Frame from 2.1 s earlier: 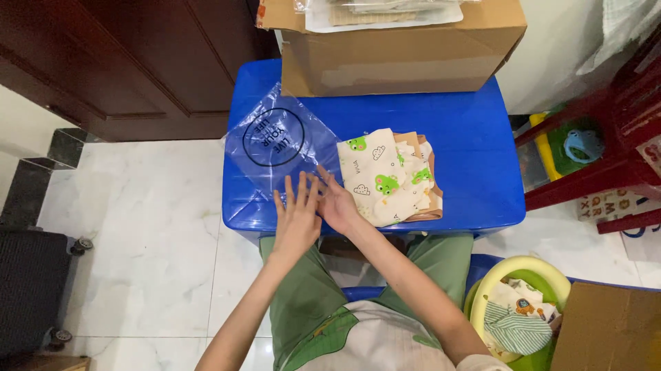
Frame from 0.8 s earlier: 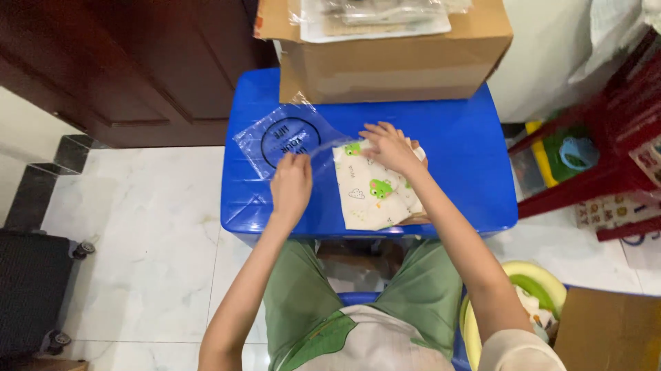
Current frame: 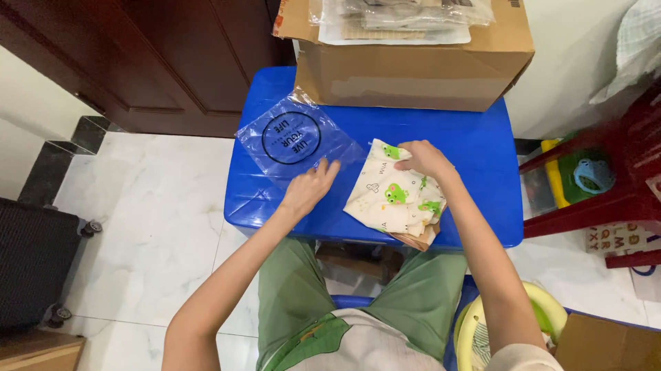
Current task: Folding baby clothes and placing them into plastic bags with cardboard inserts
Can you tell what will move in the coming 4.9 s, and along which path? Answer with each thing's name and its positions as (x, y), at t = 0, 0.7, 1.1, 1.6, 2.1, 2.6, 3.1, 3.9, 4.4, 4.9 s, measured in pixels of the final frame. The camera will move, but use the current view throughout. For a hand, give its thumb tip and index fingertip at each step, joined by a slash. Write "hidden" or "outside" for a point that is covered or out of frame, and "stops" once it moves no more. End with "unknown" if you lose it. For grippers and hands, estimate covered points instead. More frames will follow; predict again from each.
clear plastic bag printed LIVE YOUR LIFE: (295, 142) (313, 143) (314, 146) (312, 144) (313, 142) (310, 142) (310, 144) (309, 152) stops
left hand: (321, 171)/(332, 166) (348, 174)/(365, 154) (343, 199)/(370, 170) (325, 202)/(323, 200) (328, 204)/(329, 202) (330, 204)/(329, 201) (327, 201)/(327, 196) (347, 208)/(347, 206) (351, 210)/(347, 208) (358, 211)/(357, 180)
right hand: (395, 165)/(398, 151) (384, 164)/(383, 157) (383, 156)/(386, 152) (388, 154)/(390, 151) (391, 155)/(391, 152) (344, 230)/(349, 206) (347, 206)/(349, 195) (350, 205)/(347, 196) (346, 218)/(348, 207) (438, 223)/(437, 219)

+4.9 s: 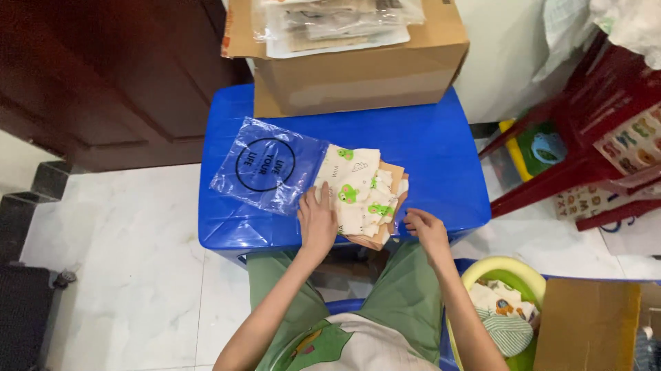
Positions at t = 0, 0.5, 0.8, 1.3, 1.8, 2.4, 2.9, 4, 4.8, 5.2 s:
folded frog-print and tan baby clothes bundle: (357, 194) (357, 195) (356, 194) (354, 192) (347, 195) (338, 195) (335, 199) (341, 199) stops
left hand: (331, 215)/(325, 185) (335, 196)/(331, 177) (337, 194)/(333, 177) (339, 192)/(337, 175) (334, 190)/(328, 160) (331, 187)/(339, 158) (334, 184)/(342, 158) (334, 174)/(340, 155) (337, 179)/(348, 160) (328, 199)/(327, 185)
right hand: (408, 214)/(408, 210) (396, 196)/(395, 194) (387, 195)/(388, 199) (373, 201)/(375, 197) (368, 206)/(369, 204) (364, 211)/(362, 205) (363, 211)/(360, 205) (306, 205)/(309, 195) (310, 209)/(311, 177) (316, 233)/(318, 225)

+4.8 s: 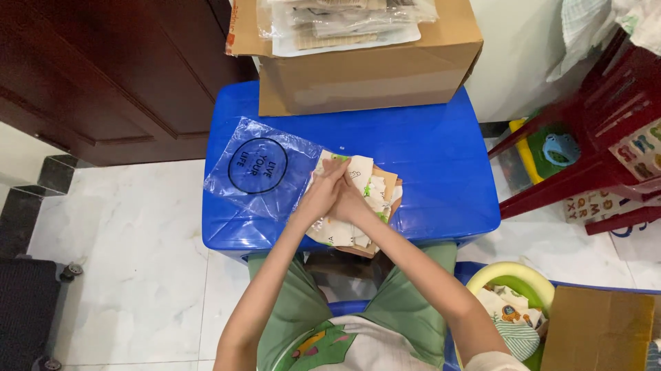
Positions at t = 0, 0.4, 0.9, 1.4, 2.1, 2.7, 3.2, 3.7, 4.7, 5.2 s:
folded frog-print and tan baby clothes bundle: (350, 201) (351, 198) (350, 198) (349, 200) (345, 198) (338, 198) (335, 197) (329, 195) stops
left hand: (342, 180)/(354, 161) (333, 200)/(332, 186) (320, 202)/(320, 200) (325, 210)/(336, 187) (323, 208)/(325, 192) (324, 204)/(331, 189) (331, 204)/(339, 185) (309, 207)/(311, 199) (321, 219)/(332, 200) (313, 220)/(328, 199)
right hand: (314, 210)/(316, 177) (320, 235)/(322, 226) (321, 235)/(315, 235) (390, 206)/(394, 201) (367, 210)/(368, 199) (362, 211)/(361, 201) (356, 210)/(355, 202) (353, 208)/(352, 200) (356, 203)/(356, 197) (355, 203)/(356, 199)

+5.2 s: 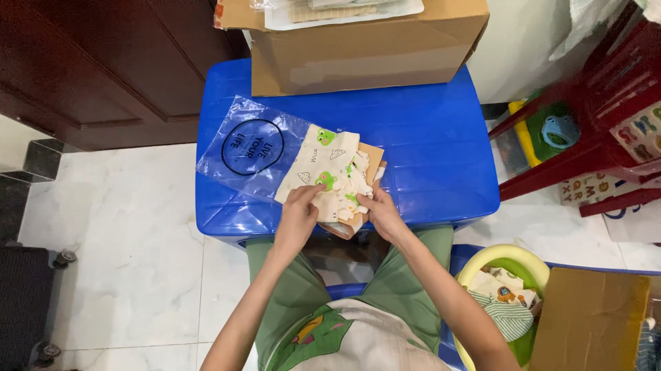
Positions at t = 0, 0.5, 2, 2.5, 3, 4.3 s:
folded frog-print and tan baby clothes bundle: (329, 179) (331, 181) (322, 175) (321, 176) (319, 178) (299, 170)
left hand: (309, 208)/(325, 186) (319, 190)/(326, 180) (337, 154)/(337, 152) (339, 156)/(342, 154) (321, 190)/(323, 172) (334, 192)/(342, 166)
right hand: (353, 190)/(354, 185) (352, 192)/(354, 187) (346, 193)/(346, 188) (346, 194)/(345, 187) (344, 195)/(343, 187) (321, 191)/(320, 179)

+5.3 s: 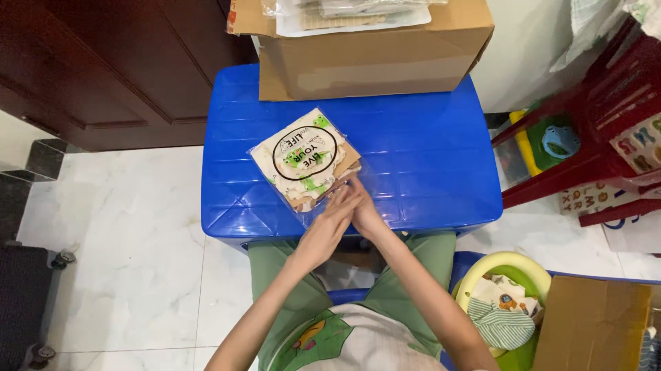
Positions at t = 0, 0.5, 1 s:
left hand: (348, 216)/(365, 197) (330, 263)/(331, 215) (301, 232)/(319, 222)
right hand: (352, 190)/(349, 175) (395, 209)/(390, 204) (380, 186)/(375, 184)

